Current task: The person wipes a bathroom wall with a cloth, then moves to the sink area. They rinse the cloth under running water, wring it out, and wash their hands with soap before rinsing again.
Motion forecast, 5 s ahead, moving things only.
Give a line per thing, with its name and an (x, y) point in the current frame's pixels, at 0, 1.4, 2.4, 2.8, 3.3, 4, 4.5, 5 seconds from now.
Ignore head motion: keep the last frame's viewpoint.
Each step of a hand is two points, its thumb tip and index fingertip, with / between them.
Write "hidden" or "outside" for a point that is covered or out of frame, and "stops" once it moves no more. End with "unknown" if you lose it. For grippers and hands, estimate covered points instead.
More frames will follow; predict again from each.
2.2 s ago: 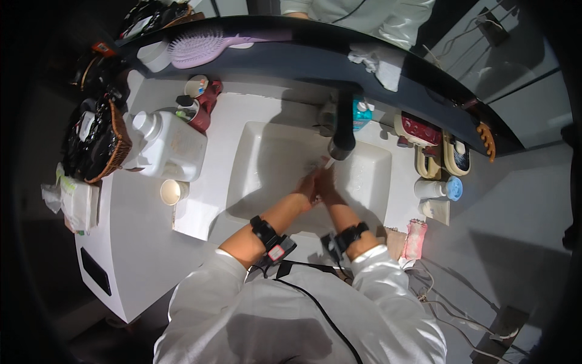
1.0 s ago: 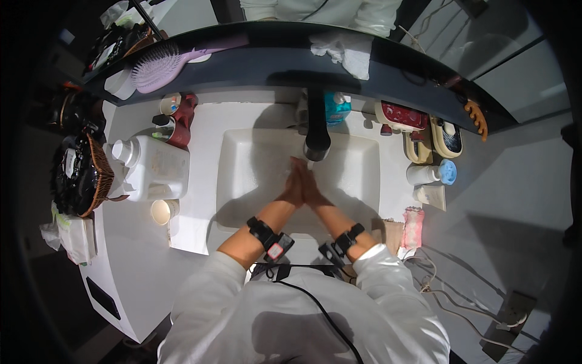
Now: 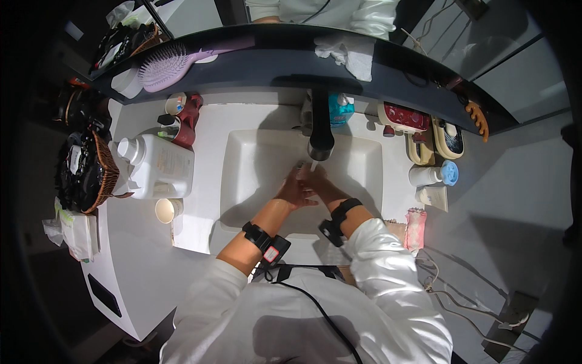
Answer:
left hand: (295, 167)/(310, 176) (303, 195)/(306, 179) (297, 150)/(290, 140) (315, 155)/(320, 160) (301, 164)/(307, 160) (327, 183)/(326, 187) (300, 167)/(303, 172) (296, 165)/(310, 167)
right hand: (300, 171)/(299, 171) (307, 175)/(308, 175) (297, 187)/(299, 183) (317, 166)/(314, 159) (306, 175)/(298, 171) (305, 168)/(304, 164) (303, 162)/(297, 157) (297, 174)/(298, 170)

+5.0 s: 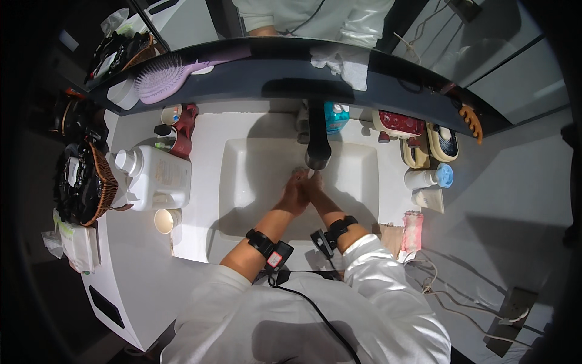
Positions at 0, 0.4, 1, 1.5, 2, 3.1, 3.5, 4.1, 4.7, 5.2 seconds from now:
left hand: (293, 172)/(306, 174) (309, 162)/(312, 170) (303, 168)/(311, 170) (322, 170)/(324, 176) (318, 182)/(320, 181) (292, 164)/(302, 163) (309, 170)/(313, 172) (324, 189)/(328, 197) (284, 166)/(290, 169) (311, 171)/(311, 170)
right hand: (294, 181)/(294, 177) (293, 169)/(294, 169) (303, 171)/(296, 172) (302, 165)/(303, 162) (299, 183)/(299, 180) (295, 175)/(299, 167) (299, 171)/(298, 166) (296, 172)/(299, 164) (285, 185)/(283, 176) (306, 178)/(307, 175)

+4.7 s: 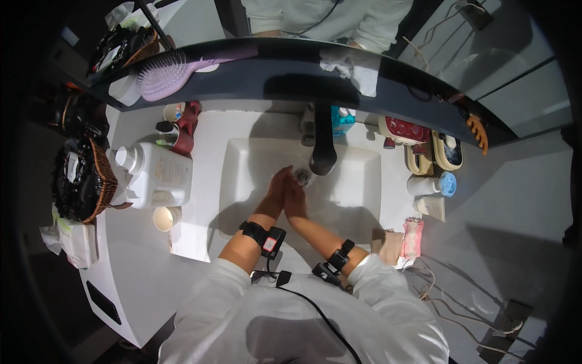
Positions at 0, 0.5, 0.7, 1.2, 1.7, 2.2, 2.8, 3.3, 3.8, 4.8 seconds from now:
left hand: (287, 167)/(293, 170) (314, 173)/(313, 172) (320, 179)/(321, 174) (304, 182)/(303, 172) (311, 182)/(317, 181) (315, 173)/(322, 173) (323, 189)/(323, 182) (291, 172)/(290, 181) (310, 167)/(317, 172) (307, 187)/(304, 177)
right hand: (287, 186)/(286, 177) (308, 180)/(309, 177) (304, 185)/(304, 180) (312, 168)/(295, 166) (306, 172)/(309, 168) (313, 170)/(312, 162) (300, 185)/(300, 179) (292, 190)/(293, 179) (311, 167)/(307, 163) (294, 171)/(287, 171)

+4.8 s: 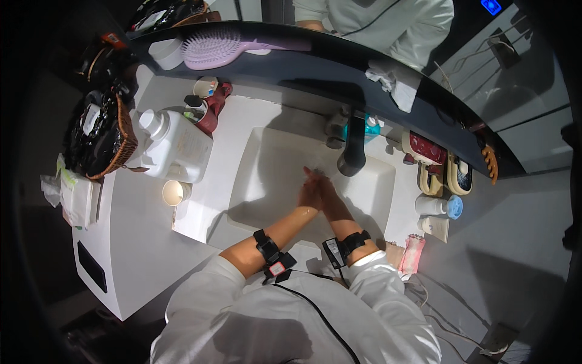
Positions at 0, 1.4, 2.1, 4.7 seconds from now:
left hand: (322, 187)/(320, 178) (318, 185)/(314, 184) (335, 192)/(333, 187) (300, 210)/(297, 201)
right hand: (312, 170)/(305, 169) (311, 171)/(311, 167) (353, 167)/(349, 167) (320, 206)/(318, 205)

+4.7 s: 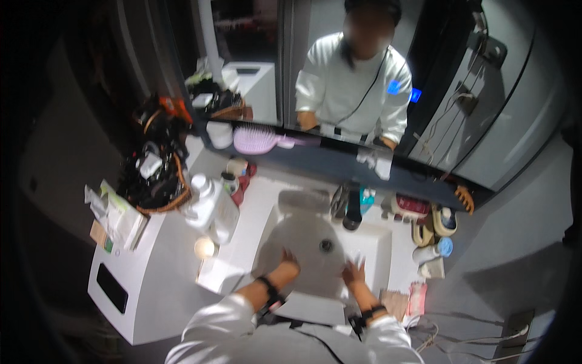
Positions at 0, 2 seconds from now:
left hand: (313, 270)/(310, 265) (300, 258)/(298, 255)
right hand: (330, 268)/(328, 268) (339, 263)/(341, 260)

